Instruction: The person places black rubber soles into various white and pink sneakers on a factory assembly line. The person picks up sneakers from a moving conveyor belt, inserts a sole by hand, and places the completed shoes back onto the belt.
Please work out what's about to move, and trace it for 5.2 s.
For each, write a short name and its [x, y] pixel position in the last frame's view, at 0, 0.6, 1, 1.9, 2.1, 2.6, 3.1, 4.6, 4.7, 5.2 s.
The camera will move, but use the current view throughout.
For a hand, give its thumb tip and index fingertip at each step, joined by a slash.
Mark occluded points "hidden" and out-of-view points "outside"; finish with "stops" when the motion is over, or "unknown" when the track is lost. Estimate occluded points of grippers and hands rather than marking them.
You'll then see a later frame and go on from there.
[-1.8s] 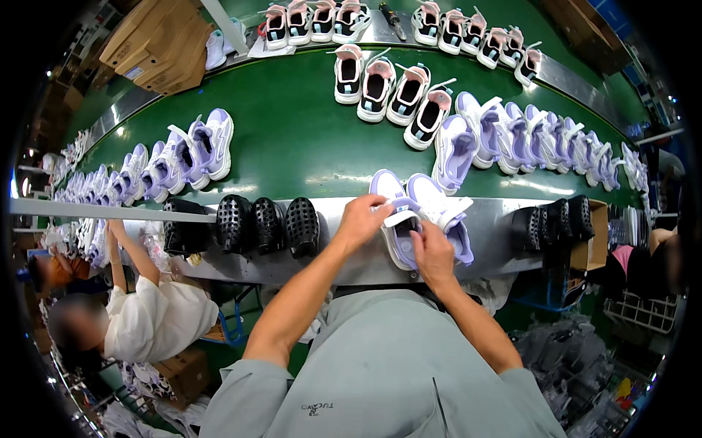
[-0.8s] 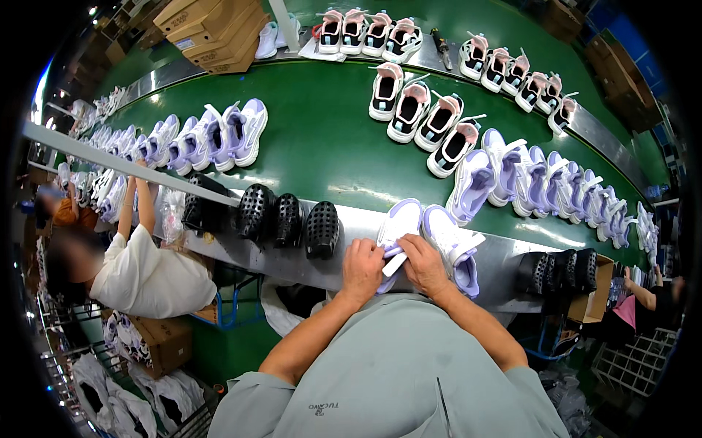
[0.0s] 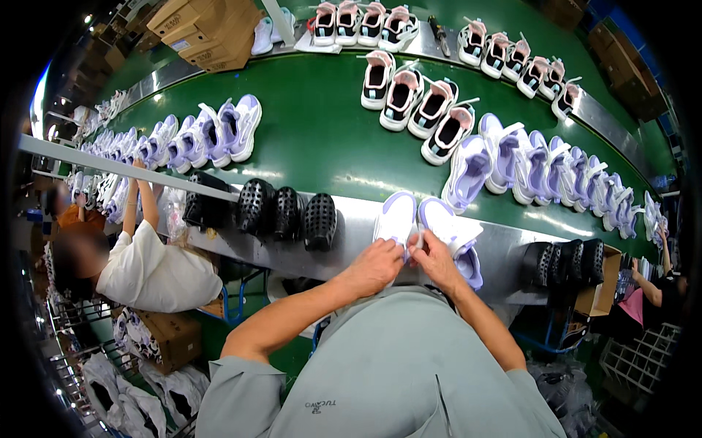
white and lavender sneaker: [394, 230] [388, 267] [382, 283] [377, 247] stops
white and lavender sneaker: [452, 238] [452, 238] [452, 238] [444, 246] [449, 253] [462, 255] [460, 255] [459, 252] [457, 252] [451, 251]
left hand: [394, 277]/[400, 267] [360, 294]/[362, 264] [353, 297]/[370, 268] [430, 277]/[418, 267] [426, 268]/[421, 261] [436, 280]/[442, 271] [441, 286]/[447, 275] [439, 281]/[429, 284] stops
right hand: [414, 247]/[412, 244] [405, 270]/[406, 271] [386, 286]/[392, 281] [446, 285]/[455, 268] [452, 270]/[456, 251] [450, 281]/[455, 268] [442, 284]/[450, 282] [463, 260]/[461, 269] [460, 263]/[459, 270] [447, 279]/[450, 282]

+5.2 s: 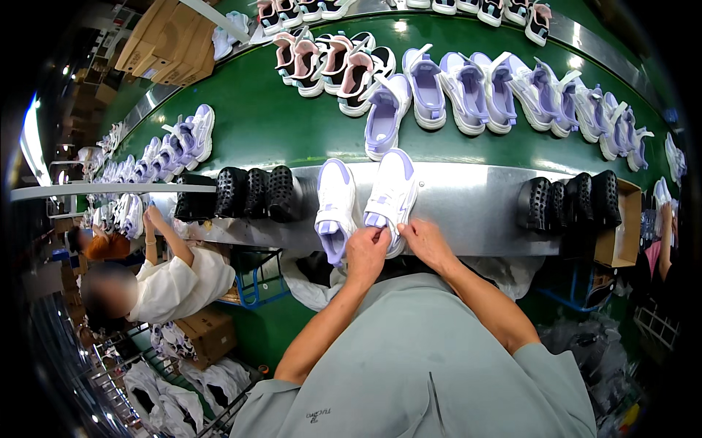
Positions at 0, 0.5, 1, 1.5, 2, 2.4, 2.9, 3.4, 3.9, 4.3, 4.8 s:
white and lavender sneaker: [335, 209] [336, 210] [294, 135] [214, 127] stops
white and lavender sneaker: [391, 198] [382, 197] [348, 116] [239, 113] [235, 118] stops
white and lavender sneaker: [386, 116] [386, 116] [386, 116] [386, 116] [414, 95] [414, 82] stops
white and lavender sneaker: [424, 89] [424, 89] [424, 89] [424, 89] [447, 99] [448, 84] stops
white and lavender sneaker: [463, 93] [463, 93] [467, 86] [476, 61] stops
white and lavender sneaker: [494, 93] [494, 93] [497, 84] [504, 76] stops
black, white and pink sneaker: [288, 58] [288, 58] [288, 58] [288, 58] [288, 58] [288, 58] [299, 83] [348, 165] [347, 169] [326, 189] [318, 214]
black, white and pink sneaker: [310, 69] [310, 69] [310, 69] [310, 69] [310, 69] [310, 69] [328, 84] [386, 169] [384, 179] [368, 193] [364, 215]
black, white and pink sneaker: [338, 66] [338, 66] [338, 66] [338, 66] [338, 66] [338, 66] [367, 55] [347, 38] [553, 49] [576, 42] [543, 28]
black, white and pink sneaker: [363, 82] [363, 82] [363, 82] [363, 82] [363, 82] [363, 82] [393, 51] [381, 35] [590, 74] [600, 54] [570, 28]
left hand: [386, 235]/[380, 234] [383, 258]/[379, 241] [343, 191]/[323, 185] [245, 143]/[235, 140] [411, 145]/[416, 136] [293, 108]/[299, 80] [327, 121]/[324, 111] [382, 223]/[381, 213] [372, 236]/[372, 219] [347, 256]/[353, 238] [344, 278]/[350, 265]
right hand: [402, 230]/[410, 234] [400, 222]/[407, 196] [477, 119]/[488, 113] [425, 137]/[427, 104] [445, 143]/[448, 127] [367, 125]/[369, 89] [380, 80]/[390, 72] [372, 68]/[377, 56] [572, 93]/[581, 87] [586, 57]/[590, 54] [555, 43]/[562, 34]

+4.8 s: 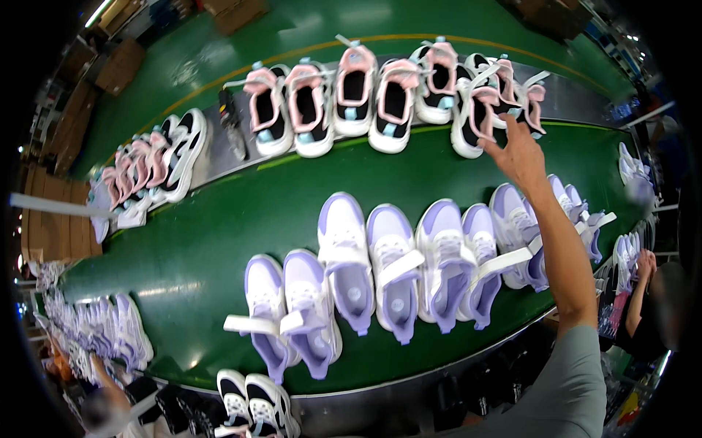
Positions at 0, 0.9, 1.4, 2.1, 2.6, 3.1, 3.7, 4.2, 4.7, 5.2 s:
black, white and pink sneaker: [235, 403] [263, 409] [263, 409] [263, 409] [263, 409] [263, 409] [264, 423] outside outside [291, 423]
black, white and pink sneaker: [271, 407] [295, 422] [325, 424] [326, 428] [330, 426] [339, 434] [344, 407] outside outside outside
black, white and pink sneaker: [474, 115] [516, 182] stops
black, white and pink sneaker: [520, 107] [564, 174] stops
black perforated shoe insert: hidden [492, 372] [492, 372] [490, 384] [358, 419] hidden hidden hidden hidden hidden
black perforated shoe insert: [189, 405] [189, 405] [189, 405] [189, 405] [189, 405] [189, 405] [189, 405] [194, 407] outside outside
left hand: outside [308, 405]/[303, 402] [336, 414]/[328, 402] [321, 405]/[322, 401] [359, 418]/[350, 412] [353, 424]/[340, 392] outside/[290, 427] [212, 423]/[198, 421] outside [301, 430]/[281, 413]
right hand: [491, 138]/[505, 115] [317, 419]/[329, 413] [348, 415]/[354, 412] [486, 409]/[499, 408] [359, 437]/[368, 436] [372, 429]/[381, 424] [362, 404]/[376, 398] outside outside outside

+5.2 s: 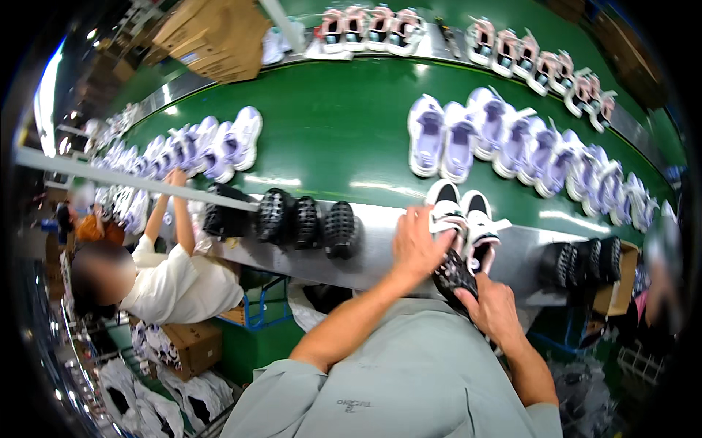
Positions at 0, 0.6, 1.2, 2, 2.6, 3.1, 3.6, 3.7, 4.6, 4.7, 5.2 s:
black, white and pink sneaker: [445, 219] [438, 231] [444, 234] [435, 237] [436, 236] [440, 246] [429, 271] [430, 272] [434, 237] [432, 239] [428, 241]
black, white and pink sneaker: [478, 230] [478, 230] [478, 230] [478, 230] [478, 230] [478, 230] [478, 230] [478, 230] [478, 230] [478, 230] [505, 251]
black perforated shoe insert: [455, 279] [444, 252] [447, 255] hidden hidden hidden hidden hidden hidden hidden hidden
left hand: [449, 232]/[434, 212] [449, 226]/[437, 229] [457, 223]/[444, 229] [421, 242]/[421, 229] [436, 270]/[434, 267] [425, 282]/[411, 259] [411, 285]/[414, 251] [411, 286]/[418, 253] [424, 271]/[414, 264] [423, 272]/[415, 267] [478, 258]/[478, 246]
right hand: [458, 294]/[477, 287] [448, 253]/[454, 245] [445, 244]/[451, 243] [448, 255]/[430, 251] [466, 241]/[462, 238] [450, 249]/[449, 247] [450, 268]/[459, 268] [444, 273]/[456, 270] [439, 267]/[442, 255] [448, 269]/[450, 259] [504, 259]/[508, 245]

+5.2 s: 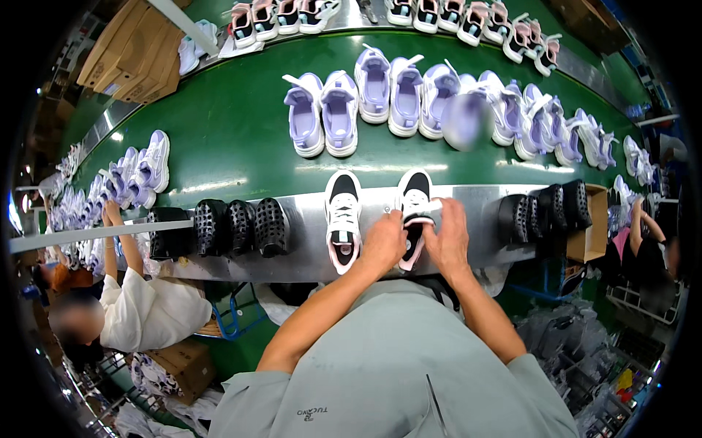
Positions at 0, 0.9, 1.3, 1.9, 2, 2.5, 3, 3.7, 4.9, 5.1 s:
white and lavender sneaker: [306, 115] [306, 115] [306, 115] [306, 115] [306, 115] [306, 115] [306, 115] [306, 115] [290, 107] [323, 153]
white and lavender sneaker: [340, 114] [340, 114] [340, 114] [340, 114] [340, 114] [340, 114] [340, 114] [340, 114] [324, 110] [364, 143]
white and lavender sneaker: [405, 96] [405, 96] [405, 96] [405, 96] [405, 96] [405, 96] [405, 96] [405, 96] [403, 71] [404, 87]
black, white and pink sneaker: [343, 220] [343, 220] [343, 220] [343, 220] [343, 220] [343, 220] [343, 220] [365, 204] [221, 144] [221, 144]
black, white and pink sneaker: [414, 217] [426, 217] [423, 220] [419, 210] [419, 209] [419, 217] [417, 215] [415, 191] [249, 138] [249, 138]
left hand: [401, 227]/[398, 214] [401, 247]/[399, 244] [408, 255]/[413, 247] [407, 249]/[394, 247] [406, 246]/[393, 248] [399, 238]/[390, 246] [404, 252]/[398, 245] [410, 237]/[391, 229] [330, 157]/[324, 145] [387, 193]/[371, 188]
right hand: [427, 224]/[430, 208] [419, 234]/[430, 228] [418, 249]/[424, 251] [407, 249]/[408, 250] [422, 236]/[422, 241] [421, 231]/[423, 239] [413, 242]/[419, 247] [437, 159]/[445, 134] [399, 101]/[410, 93] [401, 149]/[414, 131]

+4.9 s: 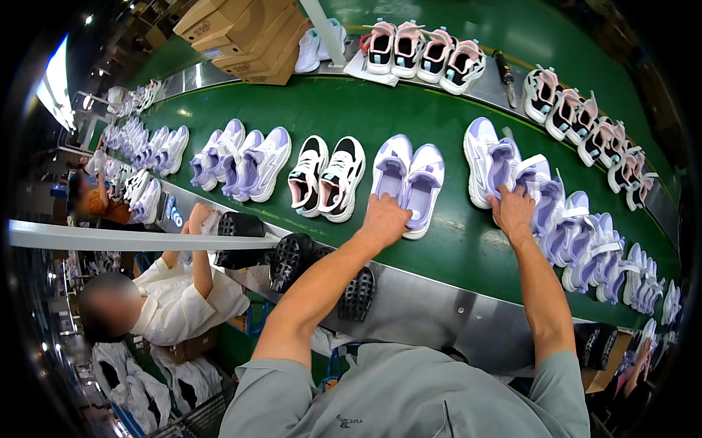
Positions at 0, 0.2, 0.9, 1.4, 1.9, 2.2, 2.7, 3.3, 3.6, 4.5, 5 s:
white and lavender sneaker: [391, 172] [410, 242] [441, 317] [441, 317] [441, 317] [441, 317] [441, 317] [441, 317] [441, 317] [472, 307] [469, 324]
white and lavender sneaker: [422, 189] [450, 247] [477, 313] [485, 323] [477, 316] [480, 318] [482, 311] [506, 315] [512, 320] [497, 312] [509, 319]
white and lavender sneaker: [483, 162] [466, 161] stops
white and lavender sneaker: [506, 169] [497, 181] stops
black perforated shoe insert: [583, 338] [583, 338] [583, 338] [583, 338] [583, 338] [585, 338] [483, 357] [493, 330] [499, 321] hidden hidden
left hand: [411, 233]/[409, 217] [450, 293]/[438, 283] [485, 299]/[476, 303] [476, 319]/[472, 312] [475, 292]/[471, 299] [479, 295]/[476, 299] [485, 293]/[478, 301] [517, 319]/[504, 316] [518, 313]/[516, 294] [452, 330]/[450, 310] [310, 298]/[286, 288]
right hand: [491, 198]/[504, 192] [478, 256]/[495, 238] [482, 332]/[487, 320] [573, 369]/[576, 375] [573, 361]/[580, 368] [582, 351]/[588, 359] [499, 377]/[503, 382] [491, 341]/[500, 345] [499, 339]/[515, 335] [490, 327]/[503, 321] [466, 346]/[473, 343]

